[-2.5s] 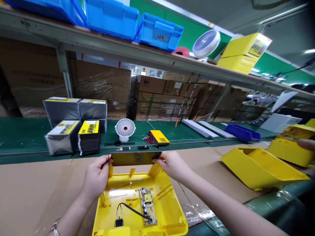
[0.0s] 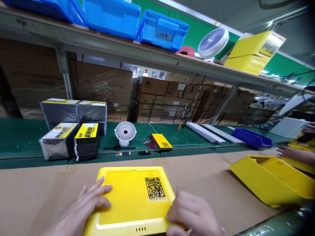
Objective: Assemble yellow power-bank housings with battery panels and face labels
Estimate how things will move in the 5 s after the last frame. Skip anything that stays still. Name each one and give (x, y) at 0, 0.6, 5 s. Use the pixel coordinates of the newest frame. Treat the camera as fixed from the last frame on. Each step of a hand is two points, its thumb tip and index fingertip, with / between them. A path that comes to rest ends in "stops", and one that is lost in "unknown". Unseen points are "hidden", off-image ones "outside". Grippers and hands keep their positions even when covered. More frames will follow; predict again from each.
yellow plastic housing with circuit board: (132, 206) (137, 203) (141, 221)
yellow QR-code battery panel: (134, 195) (137, 190) (150, 218)
printed face label: (87, 130) (87, 130) (77, 190)
left hand: outside/(105, 201) (123, 161)/(115, 167) (32, 166)/(99, 142)

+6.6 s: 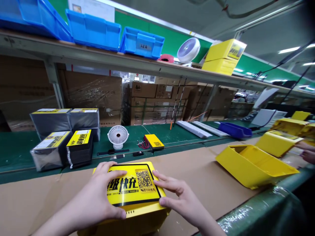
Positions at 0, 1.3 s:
printed face label: (132, 184) (121, 181)
left hand: (125, 215)/(125, 173) (137, 199)/(134, 165)
right hand: (159, 202)/(154, 182) (129, 181)/(131, 159)

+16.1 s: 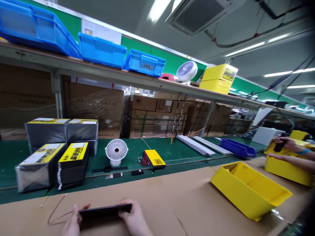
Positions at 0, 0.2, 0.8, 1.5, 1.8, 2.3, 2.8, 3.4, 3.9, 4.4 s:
yellow QR-code battery panel: (105, 211) (113, 193) (103, 193) (98, 196) (98, 196) (98, 196) (98, 196) (98, 196) (94, 201) (80, 203)
small blade with black taped handle: (114, 176) (114, 176) (114, 176) (114, 176) (114, 176) (116, 176) (128, 197) (164, 210) stops
right hand: (121, 211)/(121, 202) (123, 206)/(118, 197) (126, 190)/(123, 178) (119, 177)/(120, 175) (120, 177)/(121, 175) (120, 177)/(121, 175) (131, 185)/(128, 187) (160, 163)/(159, 166) (160, 163)/(160, 164) (161, 168)/(158, 164)

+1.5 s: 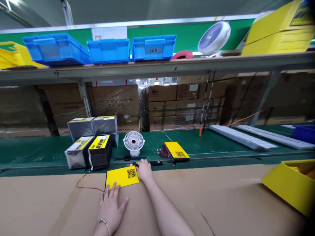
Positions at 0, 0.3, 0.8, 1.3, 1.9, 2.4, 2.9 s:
yellow QR-code battery panel: (122, 177) (122, 177) (122, 177) (122, 177) (122, 177) (115, 182) (105, 182)
stack of yellow panels with red wires: (176, 152) (176, 152) (176, 152) (176, 152) (176, 152) (176, 154) (166, 154)
small blade with black taped handle: (135, 164) (135, 164) (134, 165) (144, 184) (185, 204) stops
left hand: (125, 197)/(119, 186) (122, 195)/(115, 187) (121, 195)/(113, 187) (117, 195)/(112, 187) (111, 186)/(105, 179) (105, 188)/(103, 178) (95, 187)/(95, 181)
right hand: (136, 166)/(137, 164) (137, 166)/(139, 165) (137, 166)/(138, 165) (147, 174)/(144, 175) (181, 156)/(181, 160) (181, 156)/(182, 157) (178, 159)/(175, 156)

